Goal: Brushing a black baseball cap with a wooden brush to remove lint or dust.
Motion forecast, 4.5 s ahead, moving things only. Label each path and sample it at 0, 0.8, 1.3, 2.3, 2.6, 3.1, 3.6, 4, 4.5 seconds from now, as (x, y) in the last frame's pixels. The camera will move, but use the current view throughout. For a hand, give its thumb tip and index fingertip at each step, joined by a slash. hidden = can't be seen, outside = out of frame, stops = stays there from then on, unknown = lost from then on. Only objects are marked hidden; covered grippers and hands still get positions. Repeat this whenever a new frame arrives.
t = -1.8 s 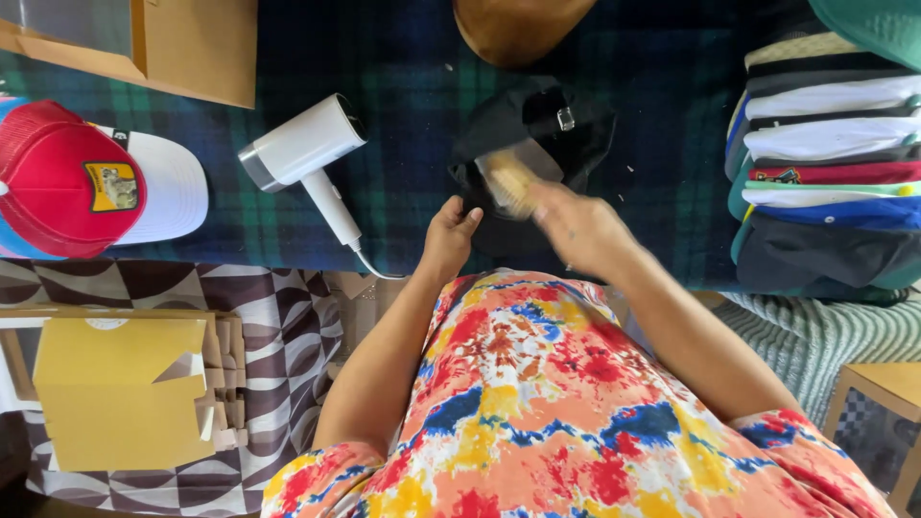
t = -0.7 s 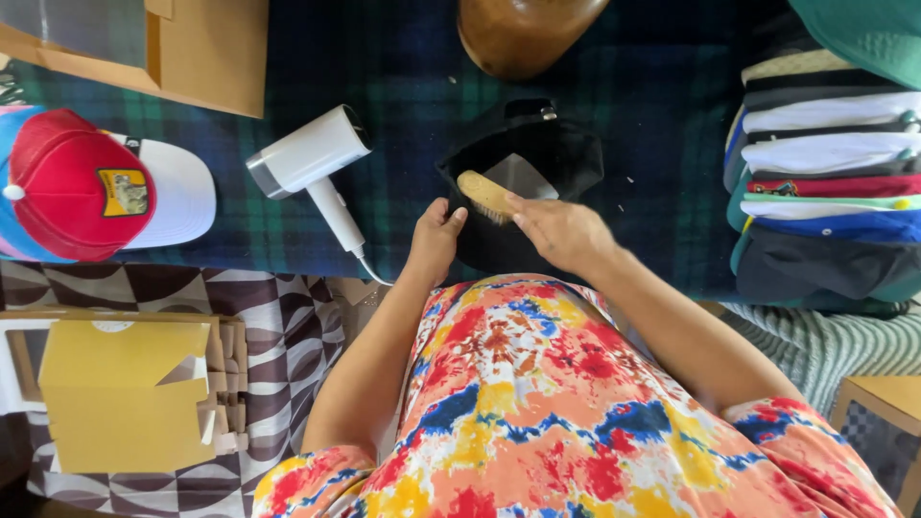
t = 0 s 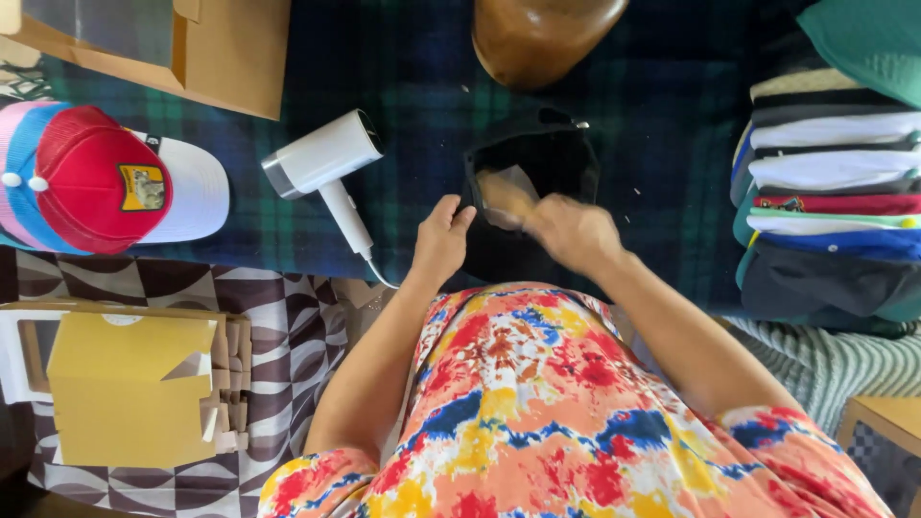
black baseball cap: (528, 187) (512, 203) (523, 195) (516, 178) (517, 175) (511, 181) (530, 154) (537, 160) (525, 145)
wooden brush: (508, 199) (517, 177) (568, 166) (519, 204) (509, 224) (581, 169) (525, 203) (529, 176) (549, 148)
left hand: (470, 208)/(462, 200) (471, 209)/(459, 203) (492, 171)/(490, 154) (461, 224)/(444, 212) (463, 224)/(449, 212) (450, 218)/(427, 196) (480, 158)/(469, 147) (486, 151)/(484, 149) (502, 140)/(489, 110)
right hand: (538, 221)/(539, 217) (545, 202)/(551, 205) (569, 192)/(587, 188) (542, 233)/(556, 233) (530, 252)/(544, 246) (594, 203)/(610, 204) (558, 215)/(575, 213) (551, 204)/(569, 201) (562, 177)/(576, 166)

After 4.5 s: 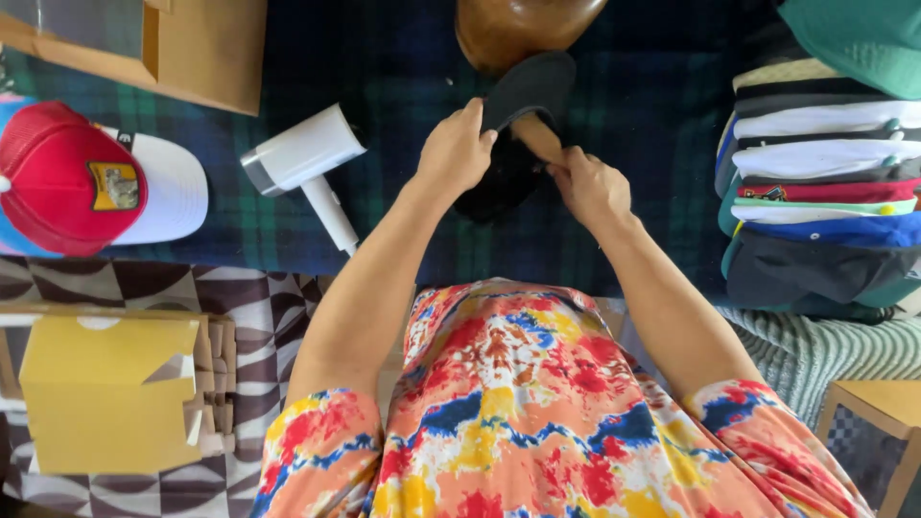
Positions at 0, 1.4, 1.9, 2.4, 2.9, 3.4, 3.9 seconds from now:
black baseball cap: (515, 137) (534, 153) (546, 140) (541, 152) (534, 154) (531, 157) (537, 151)
wooden brush: (540, 140) (503, 235) (552, 182) (513, 232) (511, 183) (519, 172) (523, 245)
left hand: (492, 132)/(478, 101) (506, 119)/(496, 118) (519, 121)/(520, 116) (519, 130)/(511, 125) (506, 133)/(499, 129) (503, 136)/(494, 134) (515, 116)/(504, 120)
right hand: (553, 169)/(566, 158) (521, 250)/(540, 241) (567, 212)/(588, 213) (544, 246)/(555, 234) (538, 212)/(540, 209) (524, 192)/(541, 199) (542, 260)/(564, 257)

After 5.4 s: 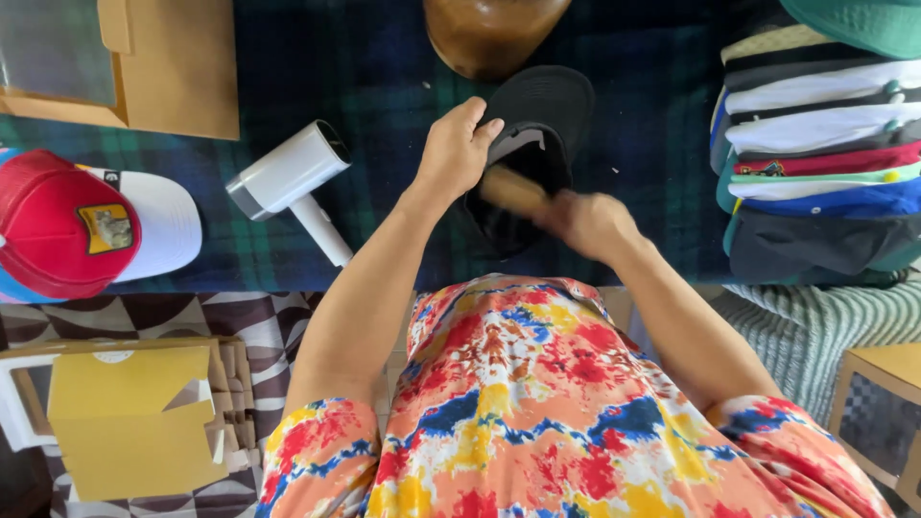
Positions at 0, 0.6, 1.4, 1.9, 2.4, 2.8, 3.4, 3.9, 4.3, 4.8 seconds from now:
black baseball cap: (528, 155) (530, 155) (521, 155) (516, 142) (507, 158) (506, 147) (486, 142) (489, 152) (484, 148) (453, 154)
wooden brush: (517, 194) (516, 230) (489, 203) (514, 227) (506, 163) (522, 166) (528, 205) (498, 157) (472, 217) (537, 181)
left hand: (498, 125)/(485, 109) (510, 122)/(498, 122) (495, 121)/(471, 133) (483, 114)/(470, 114) (481, 127)/(465, 137) (467, 120)/(452, 133) (435, 127)/(432, 135) (441, 138)/(439, 145) (427, 132)/(426, 139) (431, 230)/(420, 215)
right hand: (535, 217)/(556, 215) (544, 243)/(566, 237) (512, 222)/(531, 214) (538, 252)/(554, 249) (521, 179)/(545, 182) (540, 210)/(553, 208) (547, 220)/(581, 216) (520, 178)/(534, 179) (493, 230)/(514, 227) (560, 209)/(569, 193)

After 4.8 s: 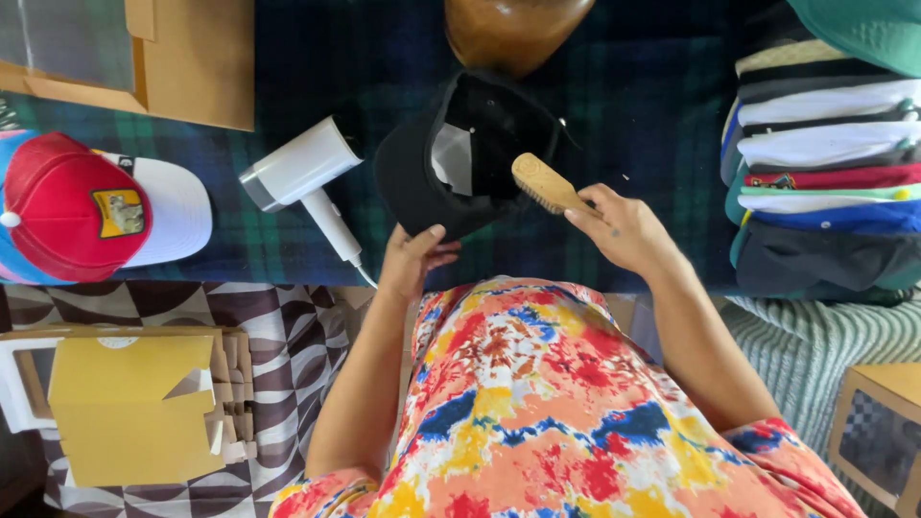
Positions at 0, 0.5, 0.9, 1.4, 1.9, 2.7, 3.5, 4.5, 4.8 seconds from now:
black baseball cap: (466, 155) (489, 202) (497, 203) (508, 196) (503, 204) (491, 200) (487, 200) (504, 176) (504, 188)
wooden brush: (548, 186) (561, 162) (538, 152) (524, 220) (536, 170) (492, 212) (570, 157) (506, 179) (516, 178)
left hand: (441, 230)/(430, 215) (442, 229)/(427, 219) (456, 232)/(446, 226) (463, 229)/(454, 226) (456, 233)/(448, 228) (442, 231)/(434, 223) (438, 254)/(434, 243) (464, 232)/(467, 231) (455, 239)/(459, 235)
right hand: (570, 214)/(580, 199) (566, 183)/(587, 181) (551, 187)/(573, 191) (550, 246)/(567, 244) (550, 204)/(573, 209) (526, 238)/(535, 235) (577, 201)/(601, 200) (530, 220)/(534, 199) (526, 207)/(528, 188)

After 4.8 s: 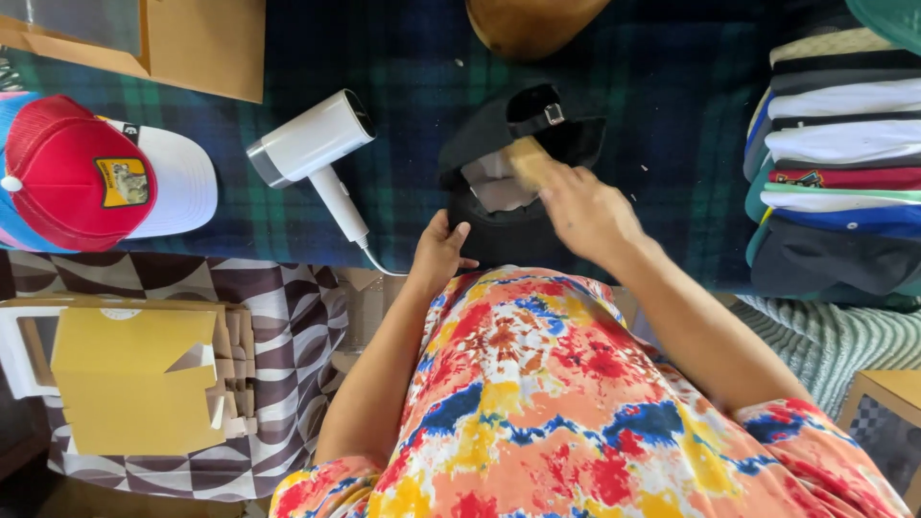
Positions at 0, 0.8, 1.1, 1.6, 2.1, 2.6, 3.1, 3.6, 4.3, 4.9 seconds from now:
black baseball cap: (515, 173) (513, 166) (508, 173) (511, 176) (515, 184) (517, 170) (507, 176) (517, 173) (516, 146) (511, 140)
wooden brush: (531, 163) (463, 184) (543, 123) (499, 199) (559, 134) (565, 130) (571, 134) (555, 155) (576, 162) (531, 160)
left hand: (463, 223)/(467, 219) (452, 223)/(453, 222) (449, 212)/(447, 208) (458, 207)/(451, 196) (459, 194)/(454, 178) (465, 158)/(456, 126) (456, 207)/(438, 195) (457, 209)/(439, 195) (446, 161)/(432, 150) (471, 186)/(460, 168)
right hand: (540, 193)/(543, 173) (494, 213)/(486, 196) (558, 161)/(562, 133) (538, 217)/(537, 215) (577, 156)/(586, 161) (579, 159)/(593, 133) (577, 168)/(597, 173) (558, 195)/(587, 197) (574, 202)/(589, 205) (553, 185)/(571, 179)

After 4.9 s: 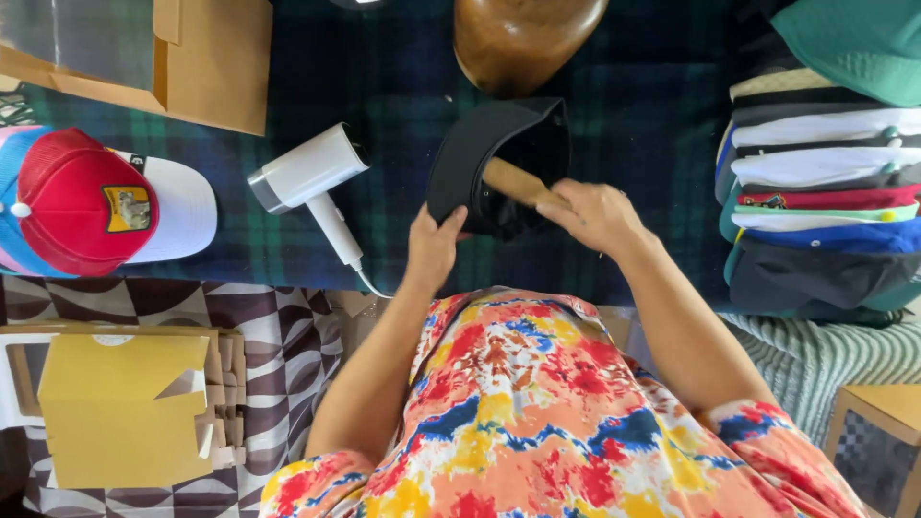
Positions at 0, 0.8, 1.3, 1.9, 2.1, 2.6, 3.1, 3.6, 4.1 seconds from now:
black baseball cap: (499, 167) (512, 153) (514, 163) (528, 176) (525, 177) (528, 177) (530, 217) (532, 198) (529, 210)
wooden brush: (518, 184) (499, 238) (503, 211) (512, 240) (503, 264) (494, 227) (573, 128) (482, 234) (625, 100)
left hand: (462, 209)/(451, 193) (466, 125)/(457, 109) (478, 129)/(475, 134) (505, 133)/(499, 138) (499, 129)/(493, 130) (473, 216)/(471, 204) (477, 232)/(472, 220) (473, 241)/(465, 230) (477, 237)/(465, 226)
right hand: (539, 206)/(556, 201) (514, 254)/(530, 250) (544, 235)/(555, 230) (550, 256)/(565, 252) (523, 276)/(534, 270) (525, 257)/(531, 260) (575, 168)/(575, 190) (510, 260)/(530, 260) (620, 141)/(614, 160)

